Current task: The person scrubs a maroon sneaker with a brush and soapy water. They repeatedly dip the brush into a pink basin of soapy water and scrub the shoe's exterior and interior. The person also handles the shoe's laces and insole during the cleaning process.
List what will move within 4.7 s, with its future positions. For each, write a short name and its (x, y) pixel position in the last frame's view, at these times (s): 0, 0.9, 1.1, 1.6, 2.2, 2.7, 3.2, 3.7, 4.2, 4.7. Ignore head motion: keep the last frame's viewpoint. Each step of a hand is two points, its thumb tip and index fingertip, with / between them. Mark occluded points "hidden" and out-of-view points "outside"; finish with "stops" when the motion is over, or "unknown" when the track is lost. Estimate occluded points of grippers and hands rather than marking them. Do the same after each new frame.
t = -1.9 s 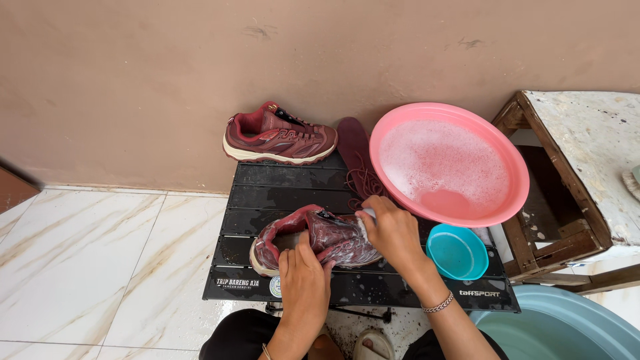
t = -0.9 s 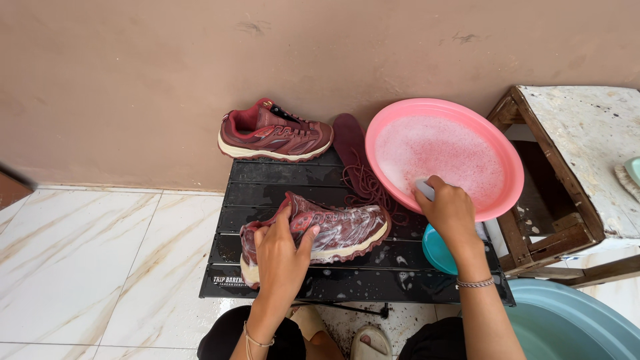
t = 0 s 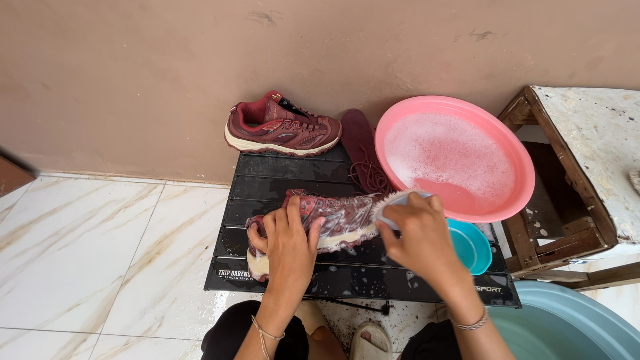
small white scrub brush: (398, 206) (369, 235) (392, 209) (371, 233) (380, 224) (344, 250) (351, 248) (375, 220) (375, 219) (382, 224)
right hand: (377, 232)/(378, 233) (360, 255)/(358, 251) (372, 232)/(371, 229) (360, 252)/(363, 252) (348, 240)/(360, 241) (331, 269)/(338, 259) (344, 257)/(343, 251) (367, 231)/(370, 224) (361, 232)/(365, 225) (373, 228)/(376, 226)

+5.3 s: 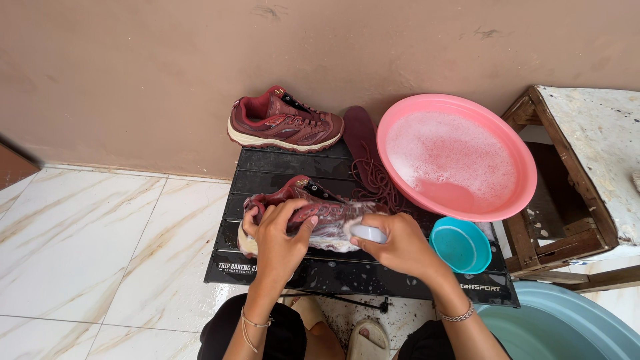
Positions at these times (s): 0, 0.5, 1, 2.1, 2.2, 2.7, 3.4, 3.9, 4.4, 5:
maroon sneaker: (316, 218) (312, 222) (306, 221) (336, 210) (333, 209) (336, 207) (354, 207) (354, 207) (354, 206) (333, 198)
small white scrub brush: (366, 231) (376, 222) (364, 188) (374, 203) (369, 228) (359, 254) (366, 243) (360, 267) (353, 269) (367, 235)
left hand: (316, 220)/(310, 210) (304, 236)/(306, 230) (317, 249)/(296, 223) (350, 244)/(319, 229) (344, 239)/(310, 222) (339, 236)/(313, 230) (363, 282)/(326, 223) (353, 276)/(326, 218) (344, 275)/(326, 218) (345, 246)/(308, 210)
right hand: (358, 237)/(362, 234) (372, 230)/(381, 231) (336, 225)/(349, 195) (364, 213)/(377, 223) (357, 230)/(377, 241) (347, 261)/(361, 265) (351, 256)/(361, 258) (347, 271)/(361, 272) (340, 282)/(356, 285) (353, 239)/(364, 244)

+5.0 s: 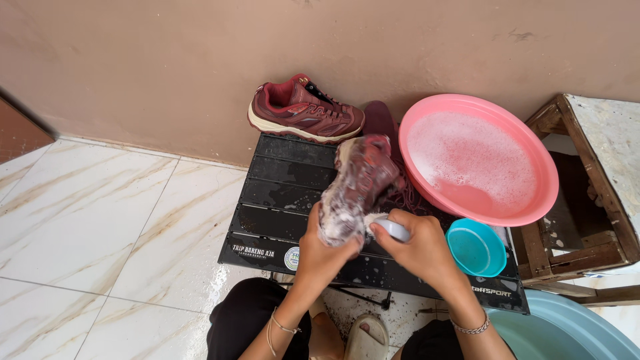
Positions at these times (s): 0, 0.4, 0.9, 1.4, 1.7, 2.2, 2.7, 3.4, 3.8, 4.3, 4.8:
small white scrub brush: (387, 227) (368, 238) (379, 256) (403, 225) (469, 188) (408, 209) (362, 249) (367, 243) (371, 227) (365, 226) (368, 222)
left hand: (365, 236)/(327, 198) (345, 228)/(338, 217) (353, 228)/(352, 227) (349, 228)/(344, 220) (367, 255)/(316, 228) (374, 260)/(325, 214) (362, 263)/(325, 213) (367, 263)/(325, 216) (366, 261)/(323, 214) stops
right hand: (373, 230)/(384, 236) (349, 246)/(367, 255) (352, 268)/(367, 268) (390, 228)/(400, 229) (446, 186)/(464, 200) (393, 220)/(394, 214) (359, 255)/(367, 258) (359, 247)/(370, 252) (358, 231)/(378, 237) (355, 236)/(357, 236) (356, 229)/(368, 234)

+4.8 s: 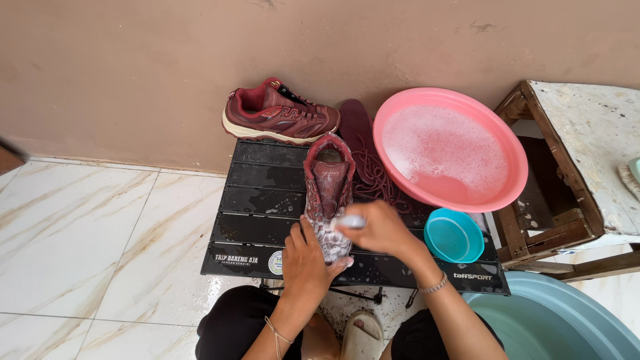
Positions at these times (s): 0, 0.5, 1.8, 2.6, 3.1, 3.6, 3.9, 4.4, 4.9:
maroon sneaker: (328, 197) (328, 194) (322, 203) (328, 217) stops
small white scrub brush: (348, 222) (353, 210) (351, 231) (357, 226) (353, 219) (341, 230) (340, 232) (364, 198) (350, 214)
left hand: (350, 259)/(301, 218) (342, 245)/(314, 208) (320, 215)/(316, 215) (322, 230)/(318, 227) (323, 235)/(323, 227) (323, 243)/(330, 232) (322, 241)/(329, 229) stops
right hand: (337, 229)/(348, 234) (342, 218)/(352, 224) (342, 262)/(354, 268) (346, 233)/(354, 235) (344, 232)/(348, 231) (334, 235)/(346, 237) (334, 235)/(338, 232) (348, 205)/(356, 207) (338, 217)/(346, 218)

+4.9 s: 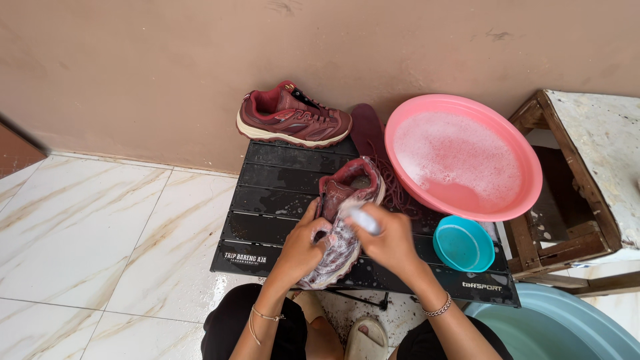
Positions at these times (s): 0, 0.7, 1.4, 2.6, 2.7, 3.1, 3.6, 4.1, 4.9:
maroon sneaker: (340, 222) (325, 211) (337, 217) (338, 216) (338, 216) (339, 221) (344, 223) (342, 225) (342, 218)
small white scrub brush: (360, 217) (444, 183) (365, 216) (343, 256) (360, 235) (350, 240) (319, 282) (347, 241) (382, 202)
left hand: (331, 239)/(334, 230) (314, 214)/(312, 212) (323, 222)/(321, 220) (325, 222)/(323, 226) (326, 222)/(324, 226) (330, 231)/(332, 232) (329, 225)/(337, 238) (328, 225)/(334, 240) (335, 238)/(327, 233)
right hand: (348, 219)/(355, 221) (438, 190)/(445, 183) (351, 246)/(364, 247) (336, 284)/(346, 282) (343, 261)/(357, 263) (340, 253)/(346, 253) (319, 280)/(322, 282) (343, 250)/(345, 242) (367, 216)/(373, 213)

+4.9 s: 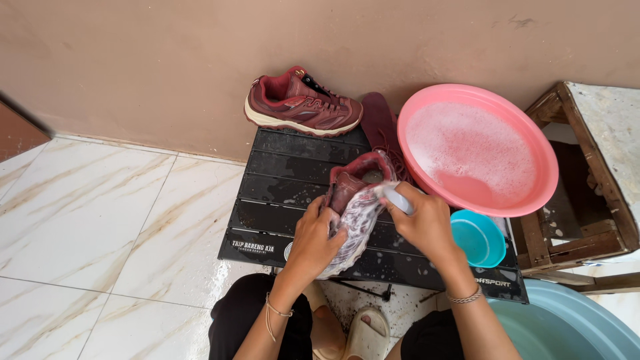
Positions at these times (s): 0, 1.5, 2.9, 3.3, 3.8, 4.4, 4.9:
small white scrub brush: (395, 197) (395, 206) (372, 227) (391, 213) (402, 199) (375, 222) (380, 222)
left hand: (345, 232)/(337, 227) (345, 272)/(326, 200) (342, 258)/(335, 192) (338, 256)/(334, 191) (340, 255)/(332, 190) (342, 258)/(334, 194) (341, 259)/(335, 195)
right hand: (379, 211)/(385, 208) (382, 218)/(387, 216) (365, 240)/(368, 240) (382, 229)/(387, 227) (388, 210)/(398, 212) (361, 232)/(374, 236) (366, 225)/(378, 230)

